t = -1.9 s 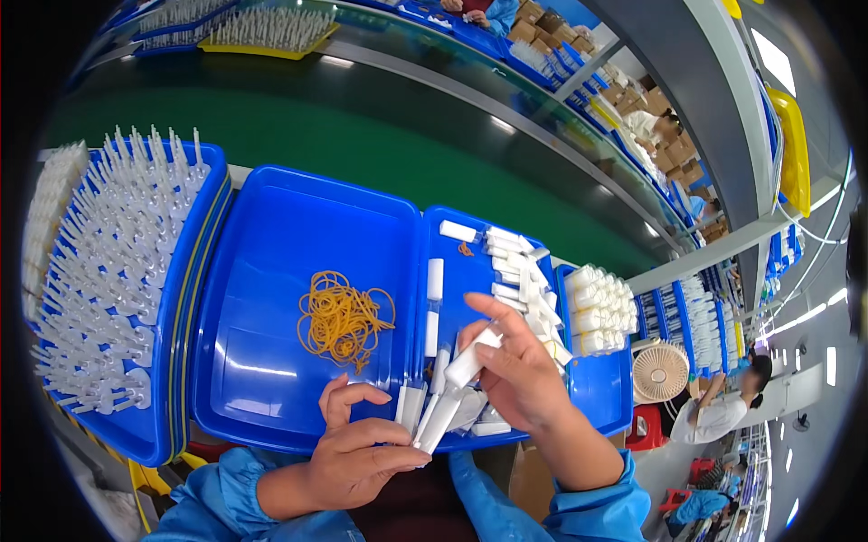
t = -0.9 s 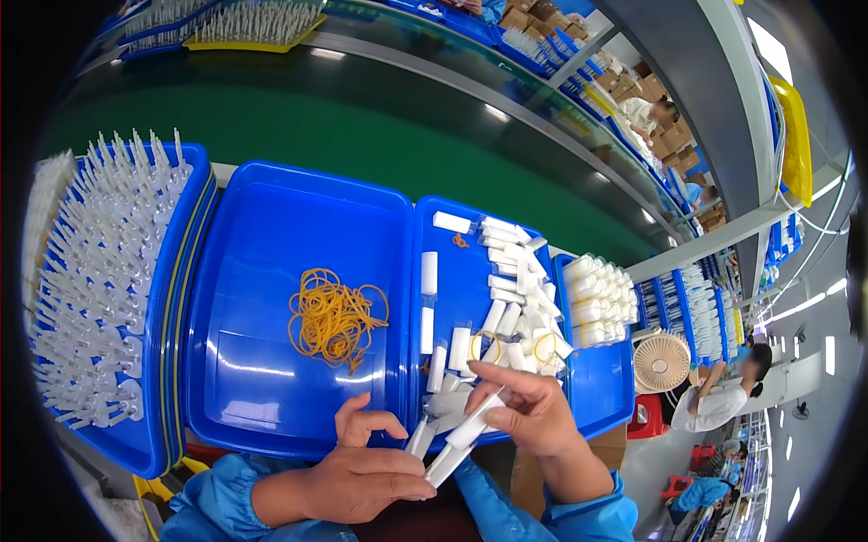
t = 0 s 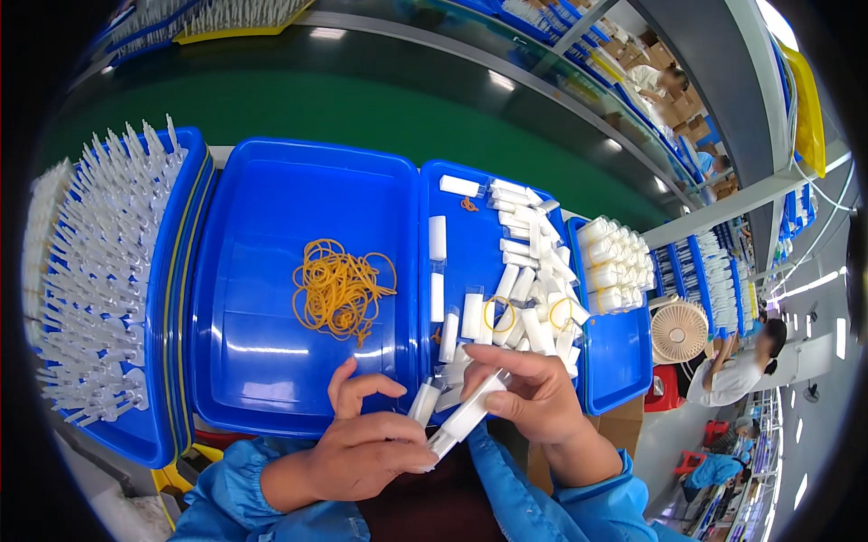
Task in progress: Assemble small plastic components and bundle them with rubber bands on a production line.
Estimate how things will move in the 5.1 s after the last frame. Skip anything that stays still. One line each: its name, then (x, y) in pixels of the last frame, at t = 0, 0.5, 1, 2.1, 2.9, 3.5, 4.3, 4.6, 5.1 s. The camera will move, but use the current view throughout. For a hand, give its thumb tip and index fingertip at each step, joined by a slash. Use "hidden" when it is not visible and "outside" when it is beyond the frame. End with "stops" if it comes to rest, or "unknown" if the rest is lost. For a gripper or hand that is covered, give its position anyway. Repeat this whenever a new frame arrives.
clear pronged plastic base: (431, 431) (408, 413) (405, 437) (440, 454) (388, 425) (321, 428) (287, 383) (276, 375) (317, 442)
white tube in clear sleeve: (473, 408) (417, 382) (423, 412) (455, 443) hidden hidden hidden hidden hidden
white tube in clear sleeve: (437, 238) (448, 236) (479, 274) (475, 402) hidden hidden hidden hidden hidden
yellow rubber band: hidden hidden hidden hidden hidden hidden (363, 269) (363, 278) (399, 410)
left hand: (423, 466)/(431, 459) (401, 427)/(385, 411) (397, 453)/(394, 440) (411, 469)/(418, 468) (350, 393)/(393, 351) (376, 450)/(372, 428) (333, 379)/(317, 360) (317, 363)/(295, 343) (363, 464)/(346, 430)
right hand: (485, 404)/(466, 348) (464, 275)/(454, 248) (448, 281)/(450, 238) (455, 384)/(449, 374) (395, 476)/(377, 341) (364, 284)/(374, 265) (373, 271)/(378, 265) (361, 279)/(374, 274) (409, 443)/(415, 438)

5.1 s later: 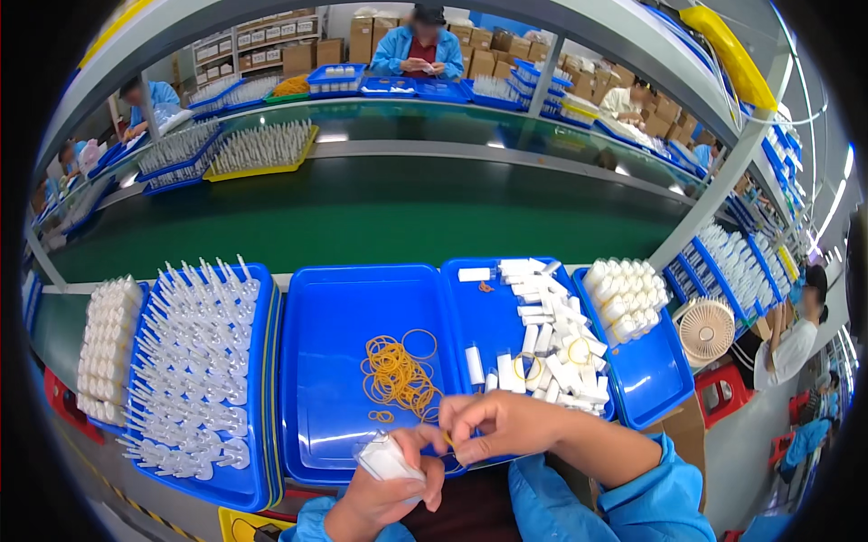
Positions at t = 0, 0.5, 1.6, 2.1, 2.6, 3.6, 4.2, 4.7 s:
clear pronged plastic base: (389, 463) (430, 507) (496, 464) (687, 332) (659, 312) stops
yellow rubber band: (449, 440) (525, 467) (478, 464) (678, 336) hidden hidden hidden hidden
clear pronged plastic base: hidden hidden hidden hidden hidden (223, 456) (427, 456) (463, 460)
white tube in clear sleeve: (506, 373) (506, 373) (506, 373) (506, 373) (506, 373) (506, 373) (517, 347) (501, 395)
left hand: (425, 482)/(411, 459) outside/(465, 526) (489, 488)/(489, 416) (221, 466)/(212, 437) (220, 486)/(213, 480) (227, 472)/(218, 469) (434, 471)/(420, 454) (459, 467)/(460, 463)
right hand: (458, 462)/(464, 461) (567, 424)/(542, 458) (500, 481)/(496, 446) (678, 338)/(692, 328) (663, 314)/(670, 311) (531, 357)/(533, 339) (505, 349)/(515, 315) (510, 373)/(491, 348)

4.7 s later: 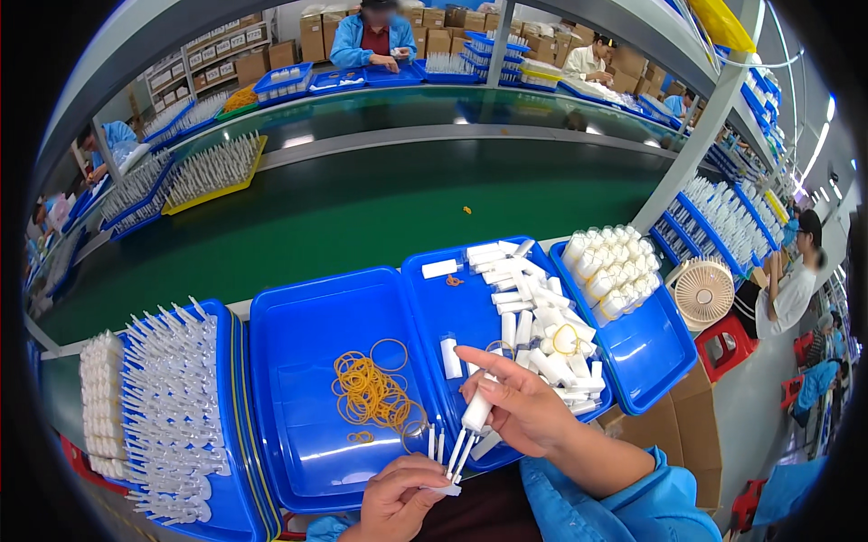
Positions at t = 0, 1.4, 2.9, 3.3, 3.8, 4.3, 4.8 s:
clear pronged plastic base: (445, 480) (411, 477) (455, 472) (468, 469) stops
white tube in clear sleeve: (479, 405) (419, 446) (477, 448) (489, 448) (477, 447) stops
white tube in clear sleeve: (450, 358) hidden (475, 400) (491, 407) (484, 402) (491, 407) (490, 414)
left hand: (442, 488)/(443, 483) (420, 486)/(403, 478) (457, 482)/(464, 474) (469, 482)/(475, 474) (458, 478)/(464, 468) (461, 479)/(469, 474) (462, 479)/(471, 476)
right hand: (483, 382)/(462, 353) (449, 362)/(447, 329) (479, 386)/(450, 357) (485, 376)/(475, 371) (486, 388)/(466, 350) (499, 387)/(475, 357) (495, 389)/(470, 369)

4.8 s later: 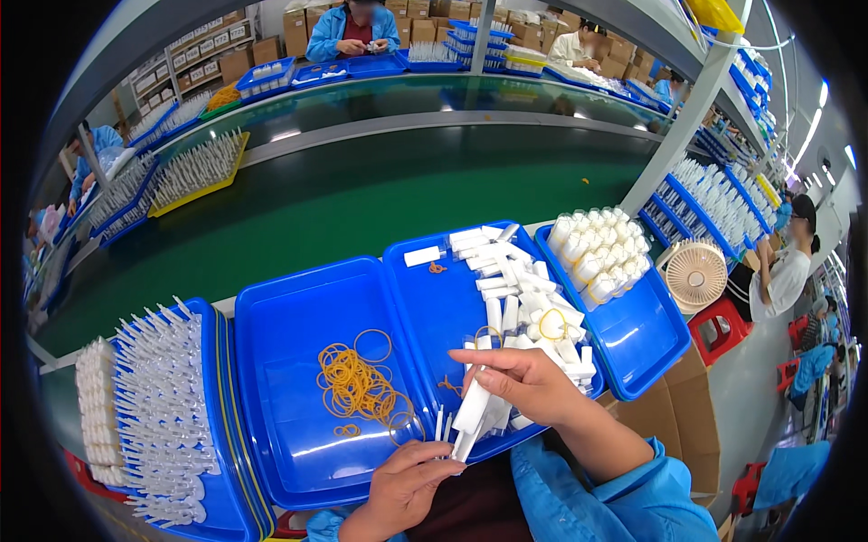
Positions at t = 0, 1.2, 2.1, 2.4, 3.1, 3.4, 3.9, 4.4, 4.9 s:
clear pronged plastic base: (449, 459) (401, 464) (390, 462) (392, 459) (412, 468) (414, 469) (406, 495) stops
white tube in clear sleeve: (465, 443) hidden hidden hidden hidden hidden (439, 465) stops
white tube in clear sleeve: (473, 404) (439, 443) (431, 440) (431, 439) (452, 420) (456, 417) (465, 398) (461, 400) (459, 408)
left hand: (450, 471)/(459, 467) (425, 476)/(410, 457) (413, 468)/(399, 453) (413, 466)/(397, 451) (434, 474)/(422, 460) (436, 476)/(423, 463) (434, 495)/(417, 486) (439, 495)/(424, 484) (437, 493)/(423, 482)
right hand: (479, 378)/(453, 358) (445, 429)/(426, 402) (441, 421)/(420, 395) (443, 420)/(422, 393) (453, 387)/(435, 377) (456, 384)/(437, 375) (465, 363)/(444, 354) (462, 368)/(440, 362) (461, 374)/(441, 365)

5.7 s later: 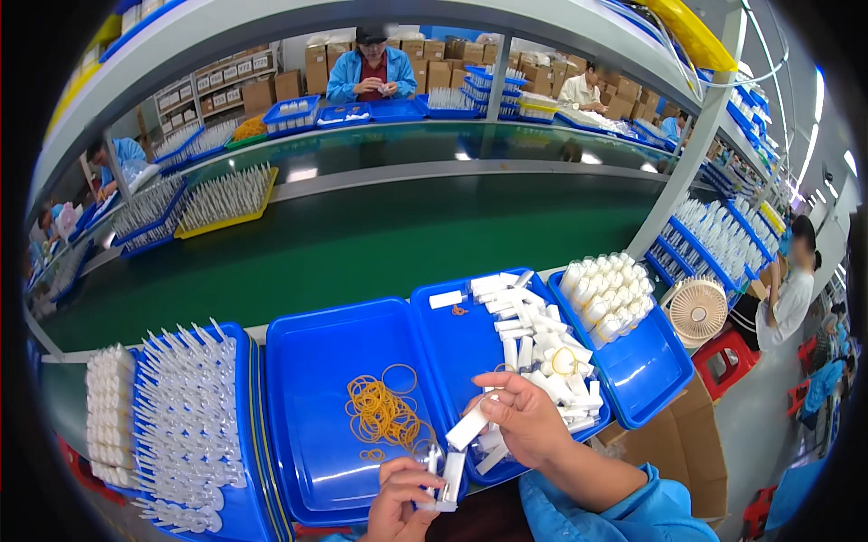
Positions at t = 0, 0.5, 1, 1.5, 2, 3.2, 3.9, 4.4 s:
clear pronged plastic base: (438, 497) (392, 460) (389, 453) stops
white tube in clear sleeve: (452, 476) (415, 464) (385, 452) stops
white tube in clear sleeve: (469, 425) (441, 469) (443, 481) hidden hidden (676, 50) hidden hidden
left hand: (439, 508)/(428, 498) (435, 493)/(415, 462) (437, 488)/(435, 466) (427, 491)/(429, 474) (447, 502)/(448, 479) (437, 496)/(439, 483) (439, 494)/(438, 485) (415, 502)/(407, 490)
right hand: (483, 408)/(479, 380) (452, 468)/(467, 444) (460, 461)/(449, 434) (453, 502)/(431, 463) (485, 537)/(454, 537) (682, 68)/(678, 39) outside (567, 407)/(555, 410)

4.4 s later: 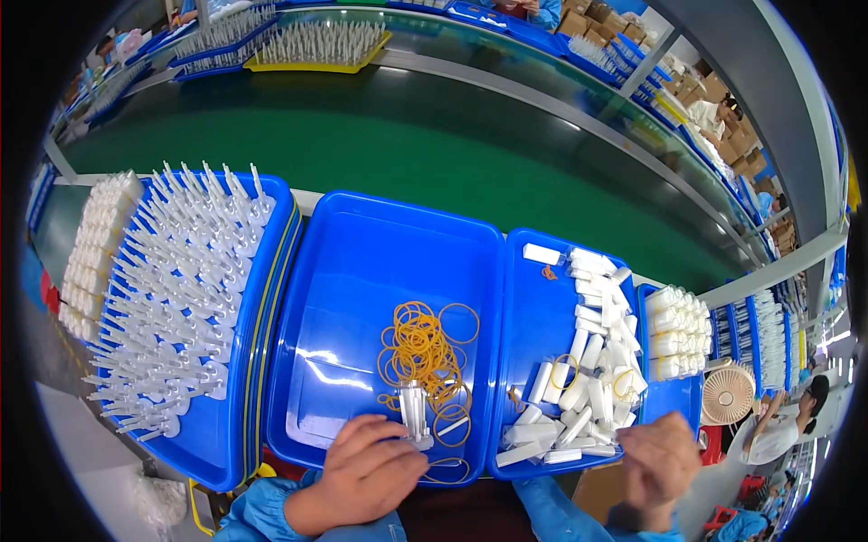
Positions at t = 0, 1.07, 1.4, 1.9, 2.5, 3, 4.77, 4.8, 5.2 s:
clear pronged plastic base: (418, 435) (409, 455) (463, 486) (475, 487) (481, 481) (486, 477) (481, 485) (482, 484) (487, 476)
white tube in clear sleeve: (412, 409) (421, 423) (477, 462) (492, 471) (489, 478) (494, 482) (500, 468) stops
thin white stick: (453, 425) (460, 427) (500, 421) (497, 441) (487, 468) hidden (485, 444) (486, 444) (495, 452)
white tube in clear sleeve: (541, 382) (541, 382) (541, 382) (541, 382) (541, 382) (541, 382) (522, 414) stops
left hand: (420, 471)/(421, 459) (403, 461)/(397, 448) (438, 491)/(424, 469) (444, 487)/(433, 465) (451, 482)/(445, 463) (455, 474)/(456, 454) (458, 487)/(449, 468) (460, 485)/(450, 466) (456, 475)/(455, 460)
right hand: (635, 445)/(629, 446) (469, 431)/(472, 423) (502, 424)/(508, 412) (507, 438)/(508, 429) (499, 471)/(505, 458) (499, 477)/(509, 467) (550, 417)/(551, 365) stops

